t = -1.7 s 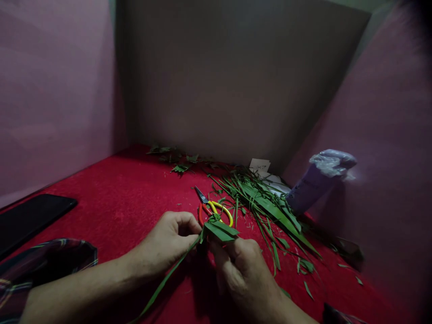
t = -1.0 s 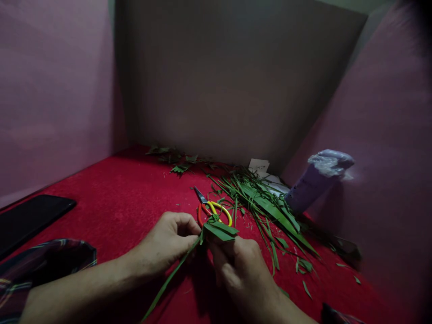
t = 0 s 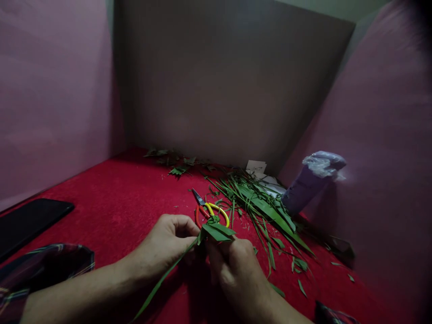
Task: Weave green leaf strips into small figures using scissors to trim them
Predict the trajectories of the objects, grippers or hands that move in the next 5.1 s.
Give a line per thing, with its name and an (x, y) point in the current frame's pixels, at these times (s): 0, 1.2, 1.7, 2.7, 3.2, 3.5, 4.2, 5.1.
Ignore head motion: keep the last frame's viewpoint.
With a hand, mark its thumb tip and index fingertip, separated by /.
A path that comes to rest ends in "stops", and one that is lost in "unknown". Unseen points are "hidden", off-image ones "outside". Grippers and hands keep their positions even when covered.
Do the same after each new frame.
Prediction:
left hand: (208, 244)/(201, 244) (202, 232)/(197, 241) (208, 237)/(200, 244) (201, 236)/(198, 245) (202, 235)/(197, 242) (202, 236)/(197, 243) (203, 235)/(204, 242) (203, 232)/(200, 239)
right hand: (211, 241)/(205, 256) (214, 244)/(209, 252) (214, 247)/(207, 251) (212, 240)/(212, 254) (213, 240)/(209, 253) (214, 240)/(212, 252) (214, 239)/(214, 254) (215, 241)/(214, 255)

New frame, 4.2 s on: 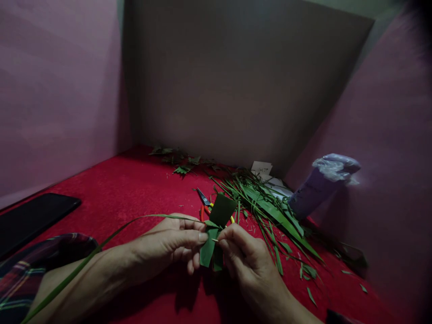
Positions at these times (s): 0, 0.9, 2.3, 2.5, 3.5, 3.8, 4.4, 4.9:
woven green leaf figure: (215, 229) (215, 227) (215, 227) (214, 226) (203, 203) (205, 208) (219, 230) (214, 246)
left hand: (211, 236)/(211, 243) (211, 233)/(207, 240) (210, 234)/(209, 236) (209, 233)/(206, 237) (198, 212)/(196, 218) (202, 218)/(198, 223) (209, 246)/(212, 245) (210, 224)/(212, 212)
right hand: (221, 240)/(221, 256) (222, 243)/(221, 257) (219, 239)/(224, 256) (221, 239)/(227, 258) (238, 216)/(236, 227) (240, 213)/(235, 206) (226, 222)/(224, 229) (219, 236)/(224, 246)

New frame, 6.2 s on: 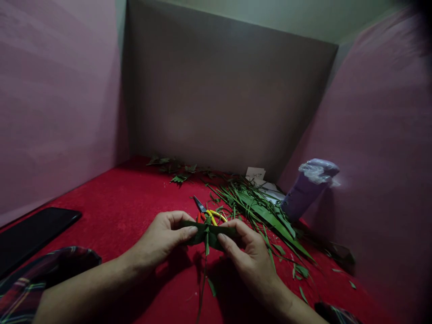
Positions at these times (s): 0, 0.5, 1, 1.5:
woven green leaf figure: (207, 234) (208, 233) (203, 228) (185, 209)
left hand: (201, 230)/(196, 234) (200, 229)/(195, 231) (193, 220)/(189, 223) (179, 203)/(173, 201)
right hand: (221, 236)/(219, 236) (220, 235)/(220, 239) (224, 227)/(220, 224) (228, 223)/(221, 226)

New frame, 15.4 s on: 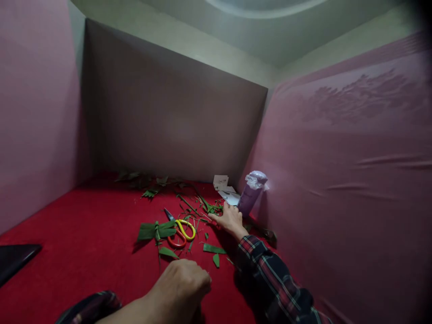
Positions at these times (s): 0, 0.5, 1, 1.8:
bunch of green leaf scraps: (215, 210) (214, 208) (224, 194) hidden
left hand: (203, 283)/(201, 296) (199, 277)/(201, 291) (200, 274)/(199, 288) (198, 267)/(204, 271)
right hand: (213, 213)/(223, 206) (217, 211)/(218, 209) (224, 204)/(224, 203) unknown

